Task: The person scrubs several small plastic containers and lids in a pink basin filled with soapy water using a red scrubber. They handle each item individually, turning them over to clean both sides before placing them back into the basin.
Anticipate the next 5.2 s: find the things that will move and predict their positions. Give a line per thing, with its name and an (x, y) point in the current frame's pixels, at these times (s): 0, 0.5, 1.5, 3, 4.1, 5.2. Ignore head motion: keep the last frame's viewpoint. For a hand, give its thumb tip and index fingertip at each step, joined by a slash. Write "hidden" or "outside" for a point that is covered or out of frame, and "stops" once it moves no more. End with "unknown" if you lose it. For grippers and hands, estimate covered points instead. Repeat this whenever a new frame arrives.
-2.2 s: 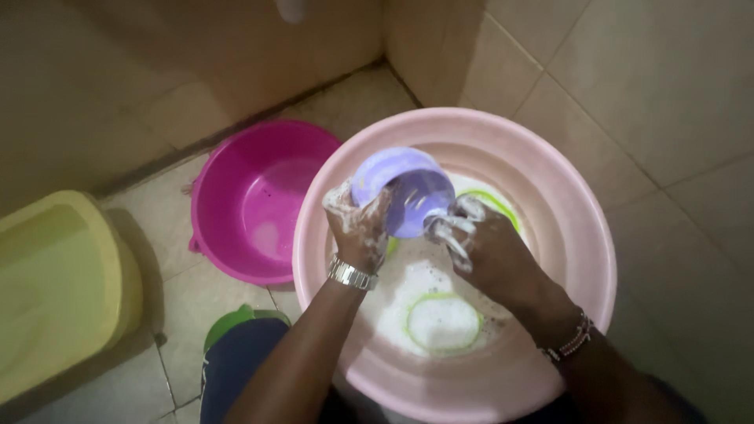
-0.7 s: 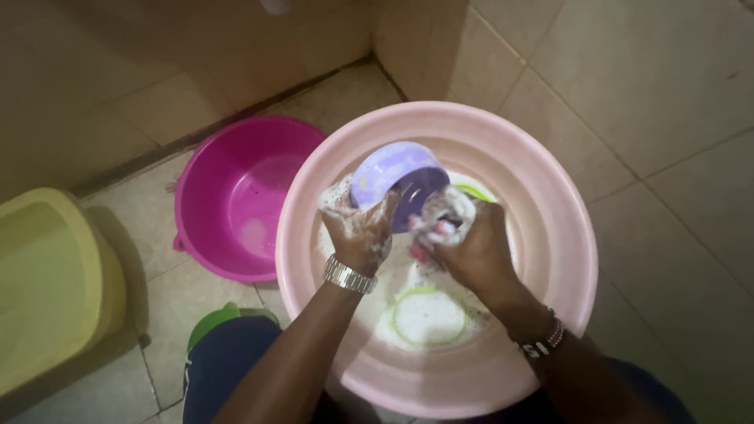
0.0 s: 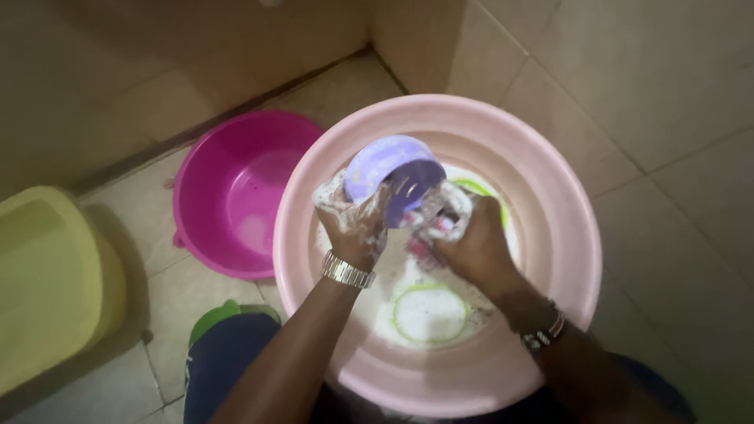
red scrubber cloth: (429, 231) (422, 239) (427, 229) (415, 234) (432, 221) (413, 230)
left hand: (316, 204)/(374, 183) (318, 198)/(362, 176) (319, 194)/(373, 174) (309, 199)/(350, 169) (319, 195)/(361, 169) (316, 199)/(358, 170)
right hand: (417, 234)/(434, 206) (415, 244)/(422, 221) (420, 227)/(430, 205) (410, 229)/(415, 211) (418, 239)/(420, 218) (414, 243)/(411, 218)

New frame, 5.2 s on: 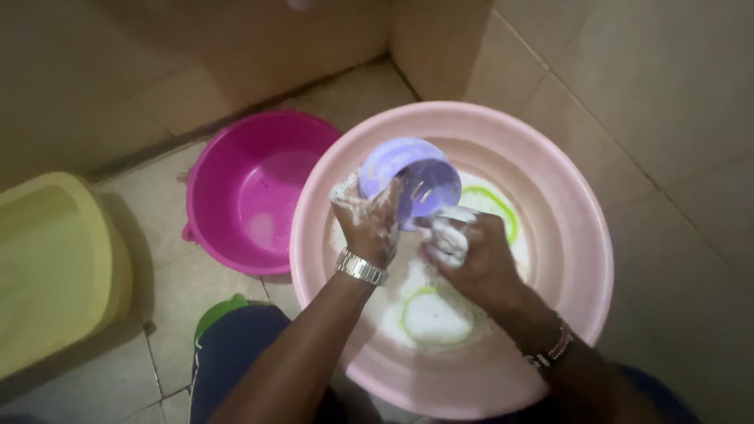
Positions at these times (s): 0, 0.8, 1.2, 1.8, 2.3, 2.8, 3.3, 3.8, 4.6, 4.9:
purple plastic soap dish: (410, 183) (396, 188) (418, 188) (422, 203) (418, 201) (401, 188) (403, 181) (390, 188) (450, 236) (450, 236)
red scrubber cloth: (428, 233) (438, 233) (464, 203) (425, 228) (420, 224) (471, 203) (458, 211) (444, 219) (455, 207) (456, 187)
small cream soap bar: hidden hidden hidden hidden hidden hidden hidden (462, 222) (477, 211) (465, 200)
left hand: (330, 199)/(372, 173) (362, 190)/(364, 172) (395, 199)/(401, 173) (406, 181)/(407, 176) (399, 187)/(409, 184) (388, 197)/(402, 196) (389, 190)/(402, 181) (378, 195)/(379, 179) (429, 219)/(431, 209) (445, 217)/(444, 189)
right hand: (427, 246)/(426, 221) (434, 243)/(430, 217) (457, 197)/(478, 191) (419, 227)/(422, 222) (418, 227)/(411, 218) (481, 192)/(471, 198) (422, 278)/(414, 254) (447, 238)/(446, 214) (477, 224)/(474, 195) (468, 223)/(467, 206)

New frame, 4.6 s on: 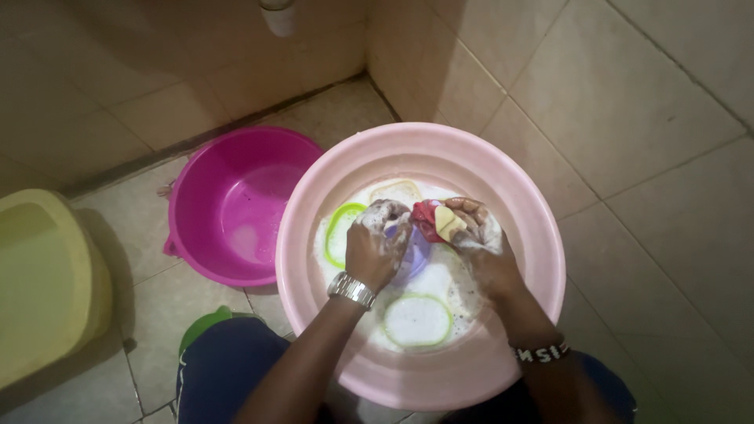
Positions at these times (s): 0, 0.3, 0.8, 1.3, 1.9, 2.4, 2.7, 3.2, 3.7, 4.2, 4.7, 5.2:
red scrubber cloth: (428, 219) (427, 201) (429, 218) (434, 230) (443, 217) (466, 235) (481, 232) (481, 231) (468, 238) (462, 236) (461, 232) (449, 231)
small cream soap bar: (448, 223) (435, 212) (414, 233) (426, 240) (440, 248) (465, 257) (479, 263) (474, 258) (477, 265) (459, 262) (464, 260) (441, 253)
left hand: (404, 230)/(406, 220) (417, 229)/(416, 203) (422, 233)/(418, 212) (430, 241)/(426, 226) (434, 243)/(448, 223) (453, 263)/(460, 245) (446, 284)/(443, 280) (469, 279)/(468, 246) (468, 272)/(456, 241) (445, 271)/(450, 257) (452, 273)/(449, 261) (434, 249)/(427, 242)
right hand: (448, 234)/(445, 207) (438, 235)/(437, 219) (433, 230)/(439, 216) (435, 234)/(440, 224) (447, 236)/(449, 218) (475, 244)/(473, 230) (489, 242)/(490, 227) (488, 244)/(494, 236) (479, 250)/(486, 237) (467, 253)/(482, 243) (469, 251)/(475, 236) (454, 255)/(460, 234)

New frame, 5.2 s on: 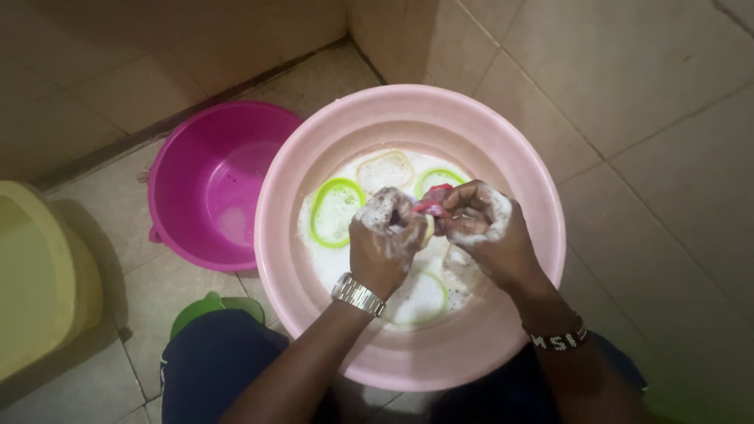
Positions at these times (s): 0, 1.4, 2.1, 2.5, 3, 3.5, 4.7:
red scrubber cloth: (435, 205) (438, 208) (441, 214) (420, 195) (421, 218) (428, 206) (425, 213)
small cream soap bar: (428, 228) (474, 213) (478, 220) (443, 228) (439, 223) (434, 218) (406, 224)
left hand: (420, 224)/(412, 218) (423, 209)/(419, 211) (424, 213)/(407, 191) (427, 217)/(421, 204) (417, 218)/(408, 210) (421, 225)/(426, 205) (424, 222)/(415, 214)
right hand: (441, 229)/(447, 207) (451, 221)/(463, 198) (448, 222)/(462, 201) (449, 227)/(447, 200) (435, 228)/(441, 219) (431, 223)/(441, 203) (443, 222)/(449, 202)

